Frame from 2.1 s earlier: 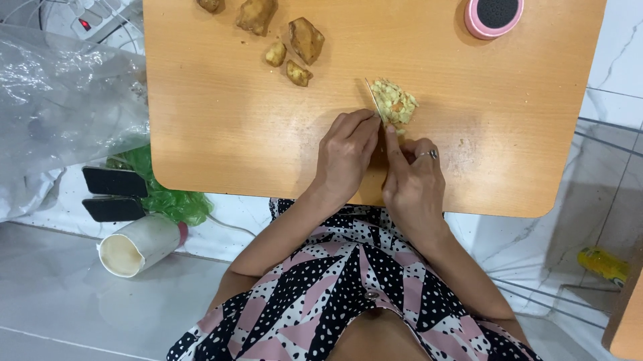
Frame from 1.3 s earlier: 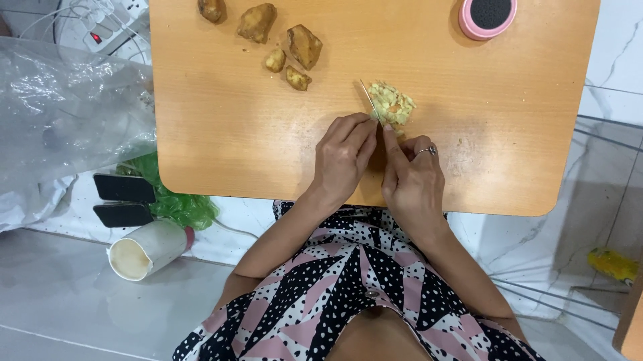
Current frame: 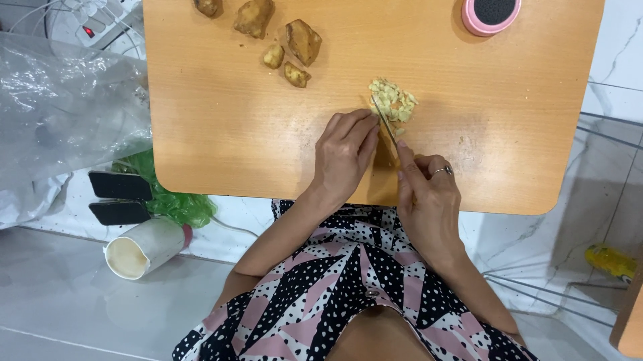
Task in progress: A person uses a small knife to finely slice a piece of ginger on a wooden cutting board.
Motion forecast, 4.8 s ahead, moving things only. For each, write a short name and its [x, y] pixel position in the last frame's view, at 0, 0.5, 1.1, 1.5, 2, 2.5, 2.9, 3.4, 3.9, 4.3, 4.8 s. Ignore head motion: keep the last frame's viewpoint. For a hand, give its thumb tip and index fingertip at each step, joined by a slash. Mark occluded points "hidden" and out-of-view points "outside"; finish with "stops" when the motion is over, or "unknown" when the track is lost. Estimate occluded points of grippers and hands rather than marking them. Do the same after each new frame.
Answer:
small knife: [392, 135] [383, 118] [381, 117] [380, 116] [383, 116] [392, 115] [390, 132] [380, 120] [392, 119] [390, 125] [389, 135]
right hand: [405, 168]/[396, 145] [397, 152]/[386, 129] [395, 151]/[383, 125] [397, 150]/[384, 123] [400, 150]/[387, 125] [410, 146]/[400, 118] [405, 164]/[394, 138] [396, 152]/[381, 125] [405, 152]/[398, 126] [402, 157]/[396, 132] [401, 165]/[392, 142]

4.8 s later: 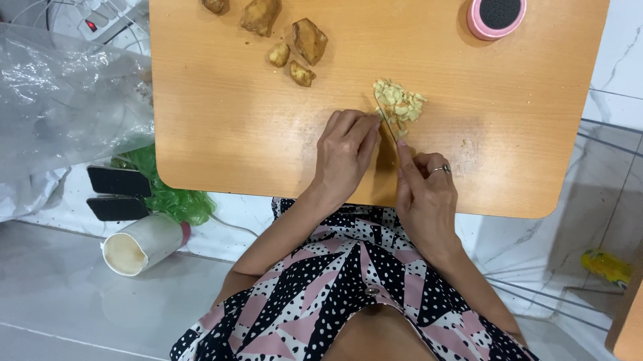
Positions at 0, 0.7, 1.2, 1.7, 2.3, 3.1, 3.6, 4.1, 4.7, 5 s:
small knife: [393, 134] [383, 115] [381, 115] [391, 130] [390, 139] [379, 115] [377, 115] [384, 112] [399, 121] [400, 125]
right hand: [404, 165]/[396, 142] [396, 151]/[385, 122] [394, 147]/[383, 119] [403, 162]/[395, 136] [401, 170]/[391, 147] [392, 147]/[379, 119] [393, 152]/[381, 122] [398, 147]/[386, 119] [408, 153]/[403, 126] [409, 157]/[405, 132]

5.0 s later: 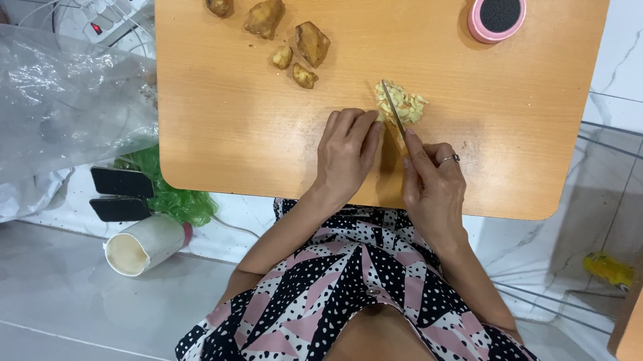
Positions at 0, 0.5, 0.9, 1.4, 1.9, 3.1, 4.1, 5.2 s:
small knife: [400, 125] [391, 129] [394, 126] [389, 131] [382, 137] [384, 118] [383, 137] [374, 124]
small peeled piece of ginger: [381, 116] [371, 119] stops
left hand: [377, 123]/[377, 115] [367, 126]/[369, 114] stops
right hand: [409, 157]/[405, 132] [401, 161]/[395, 138] [404, 158]/[397, 135] [401, 161]/[392, 137] [397, 166]/[385, 143] [391, 150]/[384, 125] [394, 167]/[387, 143] [386, 157]/[377, 133]

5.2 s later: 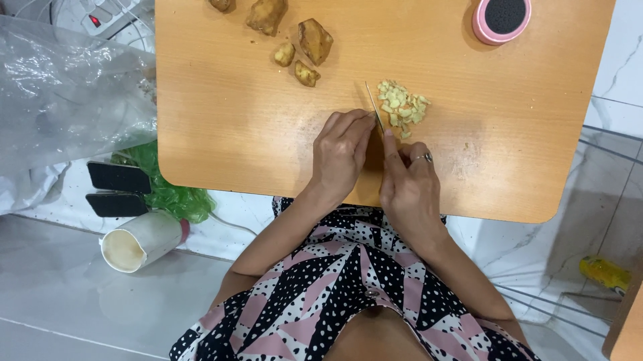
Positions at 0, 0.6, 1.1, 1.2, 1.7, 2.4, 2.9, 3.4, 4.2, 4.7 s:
small knife: [381, 123] [380, 117] [379, 115] [379, 114] [383, 119] [384, 116] [409, 116] [407, 120] [398, 128] [398, 132]
small peeled piece of ginger: [375, 117] [375, 116] [377, 117] [377, 116] [379, 118] [385, 123] [388, 116] [384, 110] stops
left hand: [370, 123]/[374, 119] [371, 121]/[376, 119] [372, 122]/[376, 118] [372, 122]/[376, 118] [372, 122]/[377, 117] [380, 131]/[384, 123] [381, 122]/[387, 114] [380, 117]/[383, 110] [379, 117]/[381, 112] [376, 119]/[380, 117]
right hand: [391, 156]/[383, 132] [394, 153]/[382, 123] [393, 152]/[382, 122] [394, 153]/[383, 120] [398, 151]/[388, 121] [399, 151]/[389, 123] [413, 150]/[416, 121] [413, 153]/[412, 126] [406, 161]/[403, 135] [408, 163]/[404, 138]

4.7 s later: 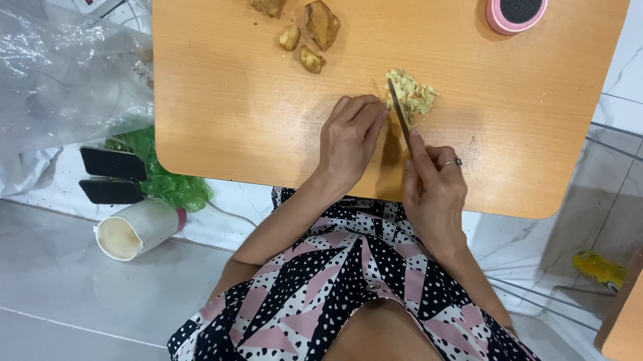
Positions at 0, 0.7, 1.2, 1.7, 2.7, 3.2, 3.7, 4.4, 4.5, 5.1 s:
small knife: [404, 125] [396, 119] [409, 119] [402, 127] [397, 110] [398, 108] [400, 119] [391, 122] [389, 117] [403, 111]
right hand: [413, 158]/[410, 132] [400, 153]/[396, 126] [413, 153]/[414, 124] [409, 162]/[407, 135] [407, 150]/[398, 117] [405, 145]/[400, 114] [403, 155]/[406, 129] [396, 153]/[391, 130] [395, 148]/[390, 125] [411, 146]/[405, 122]

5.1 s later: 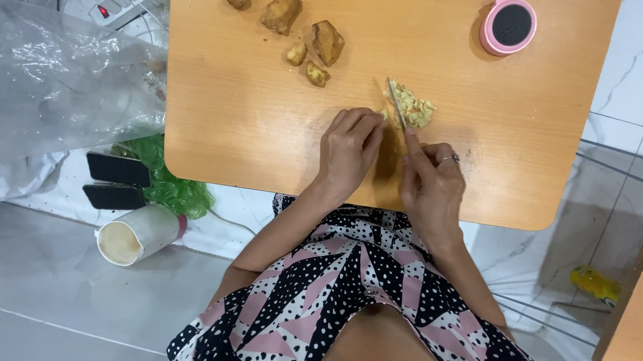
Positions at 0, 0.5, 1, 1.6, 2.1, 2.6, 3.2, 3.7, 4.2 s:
small knife: [403, 123] [400, 136] [397, 133] [395, 133] [395, 135] [395, 136] [388, 120] [398, 130] [396, 136]
right hand: [410, 156]/[405, 133] [409, 166]/[404, 143] [404, 165]/[402, 142] [404, 166]/[398, 143] [405, 167]/[399, 145] [401, 166]/[395, 143] [396, 151]/[389, 129] [408, 161]/[403, 137] [405, 167]/[398, 145]

